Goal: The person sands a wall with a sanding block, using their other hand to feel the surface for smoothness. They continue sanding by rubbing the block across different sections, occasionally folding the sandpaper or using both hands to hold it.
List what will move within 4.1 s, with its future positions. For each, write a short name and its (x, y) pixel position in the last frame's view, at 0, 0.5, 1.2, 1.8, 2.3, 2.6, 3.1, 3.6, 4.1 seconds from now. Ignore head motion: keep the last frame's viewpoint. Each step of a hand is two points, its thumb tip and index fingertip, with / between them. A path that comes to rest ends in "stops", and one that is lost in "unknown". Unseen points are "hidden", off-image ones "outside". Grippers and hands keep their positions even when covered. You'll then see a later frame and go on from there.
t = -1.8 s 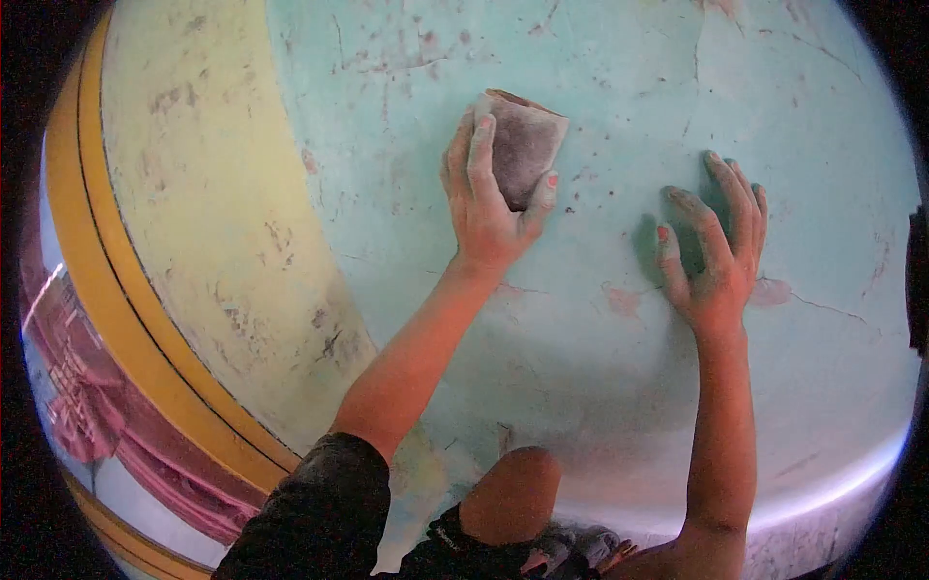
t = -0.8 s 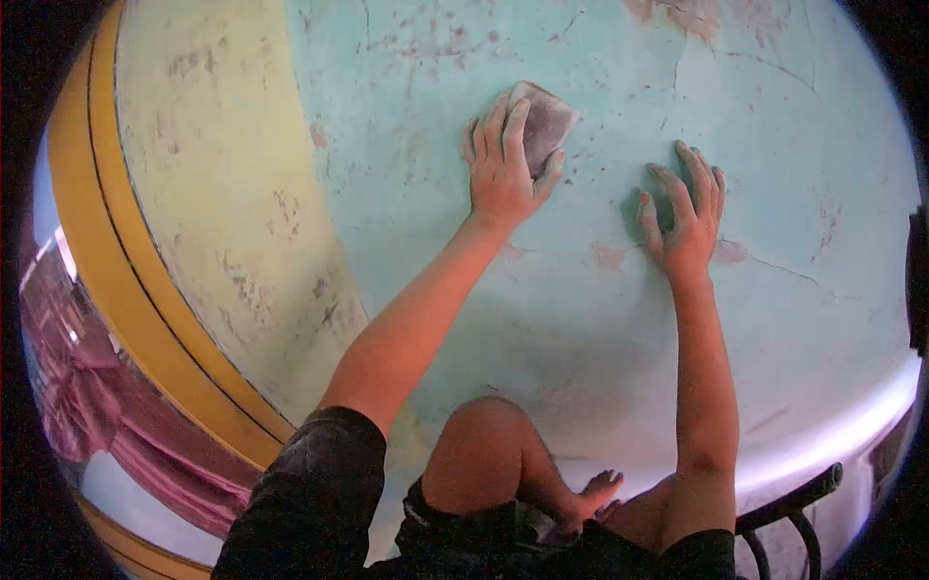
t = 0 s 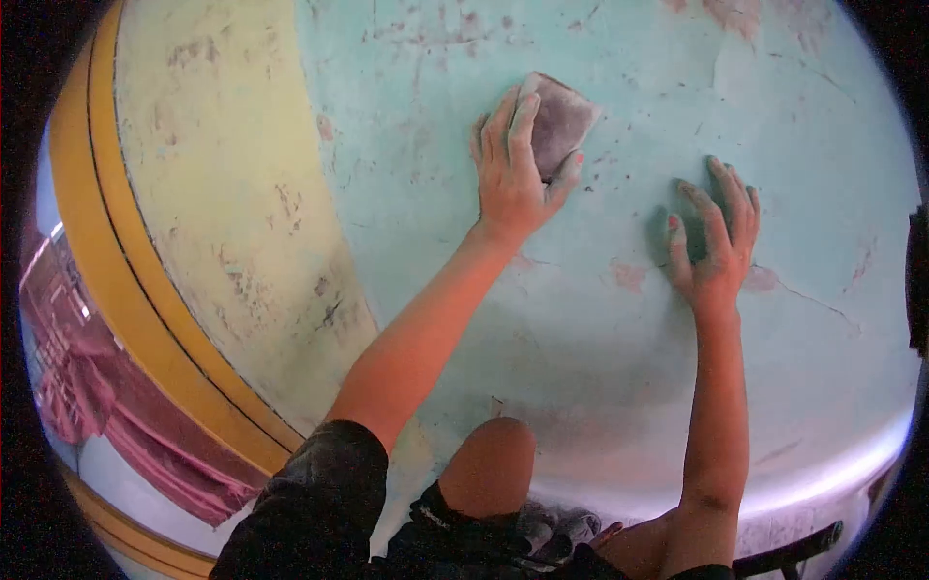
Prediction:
folded gray-brown sandpaper: (555, 125) (549, 143) (520, 131) (525, 148) (526, 141) (516, 162) (498, 194) (503, 213) (517, 224)
left hand: (572, 155)/(529, 97) (562, 176)/(513, 115) (539, 157)/(490, 107) (542, 167)/(492, 116) (539, 163)/(493, 113) (533, 192)/(486, 134) (514, 220)/(458, 160) (514, 234)/(457, 168) (526, 240)/(478, 171)

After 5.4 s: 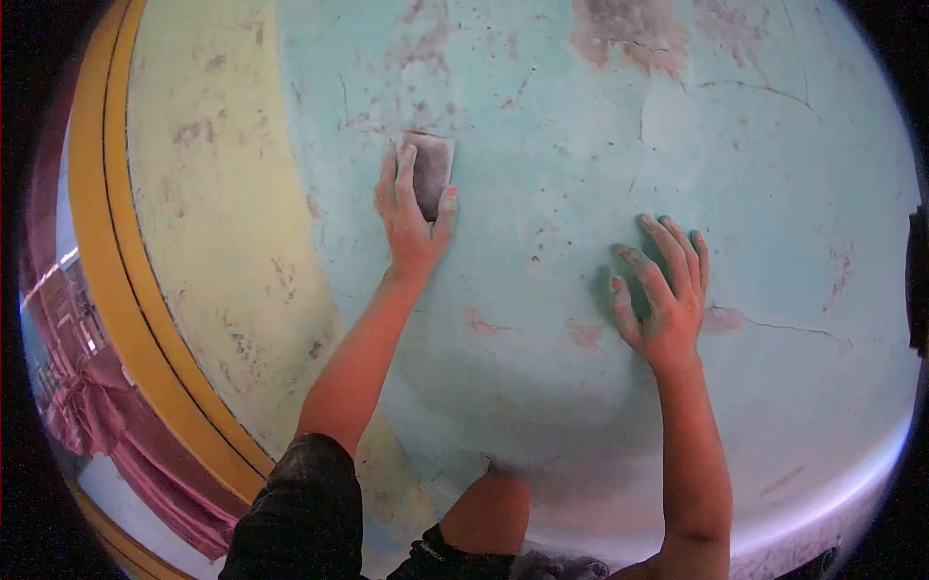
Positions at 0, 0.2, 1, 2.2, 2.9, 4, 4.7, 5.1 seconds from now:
folded gray-brown sandpaper: (428, 173) (428, 174) (435, 162) (434, 172) (436, 287) (422, 262) (433, 218) (456, 205)
left hand: (448, 190)/(406, 150) (450, 189)/(409, 152) (451, 180)/(422, 144) (453, 189)/(416, 155) (414, 291)/(399, 249) (393, 264)/(391, 231) (453, 230)/(416, 196) (475, 222)/(433, 188)

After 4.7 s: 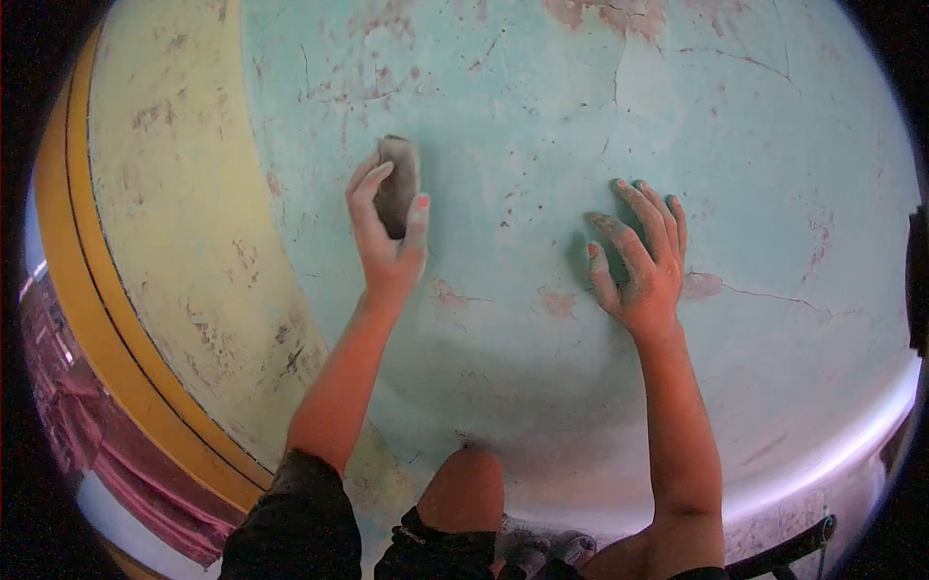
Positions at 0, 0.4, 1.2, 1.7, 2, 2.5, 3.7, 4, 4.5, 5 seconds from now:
folded gray-brown sandpaper: (396, 186) (420, 171) (420, 172) (421, 172) (420, 172) (421, 171) (421, 173) (420, 173) (420, 174) (425, 199)
left hand: (417, 197)/(378, 163) (440, 189)/(396, 154) (442, 191)/(401, 153) (441, 191)/(402, 155) (441, 192)/(401, 156) (443, 191)/(403, 155) (446, 192)/(404, 158) (444, 192)/(403, 157) (442, 192)/(404, 158) (445, 217)/(406, 180)

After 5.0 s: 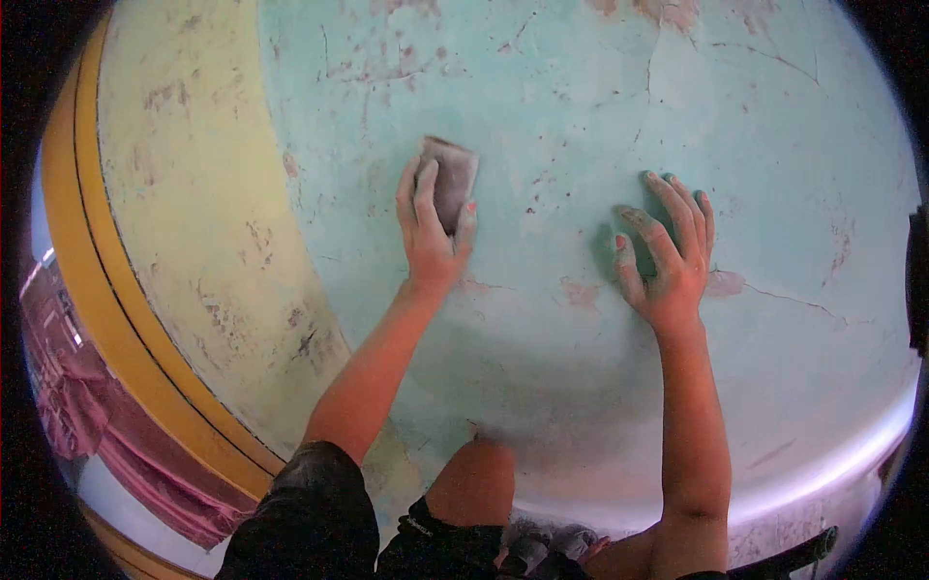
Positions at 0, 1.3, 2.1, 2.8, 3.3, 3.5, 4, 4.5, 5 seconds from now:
folded gray-brown sandpaper: (449, 183) (472, 151) stops
left hand: (468, 201)/(430, 162) (490, 172)/(451, 131) (491, 171)/(455, 135) (492, 175)/(459, 141) stops

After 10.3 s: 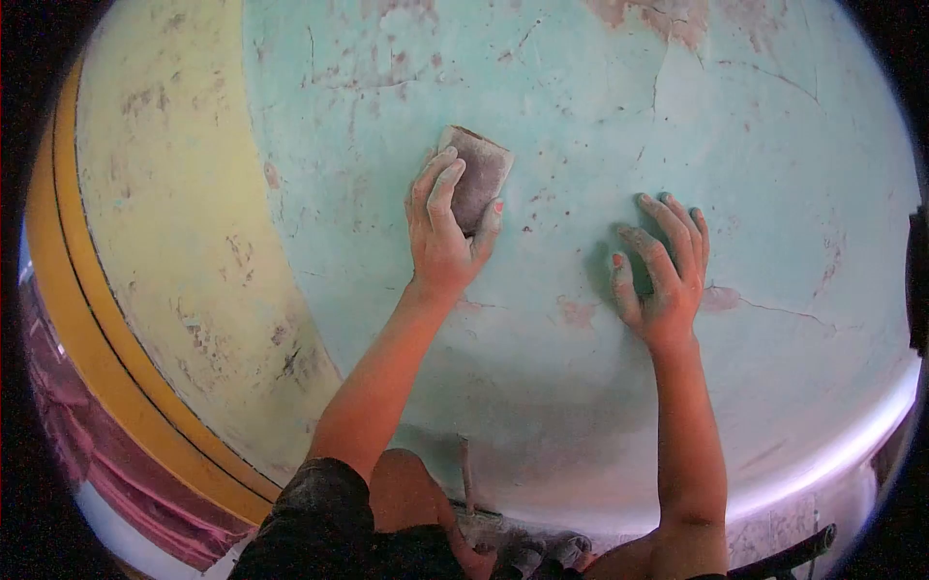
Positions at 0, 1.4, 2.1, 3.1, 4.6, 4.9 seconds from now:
folded gray-brown sandpaper: (473, 177) (474, 178) (447, 138) (466, 96) (504, 227) (517, 247)
left hand: (490, 201)/(457, 164) (495, 206)/(444, 161) (484, 175)/(458, 126) (497, 117)/(457, 71) (527, 256)/(482, 209) (539, 272)/(468, 211)
right hand: (627, 255)/(626, 233) (627, 254)/(626, 232) (631, 256)/(634, 231) (628, 260)/(629, 233) (635, 264)/(638, 236) (654, 259)/(663, 230)

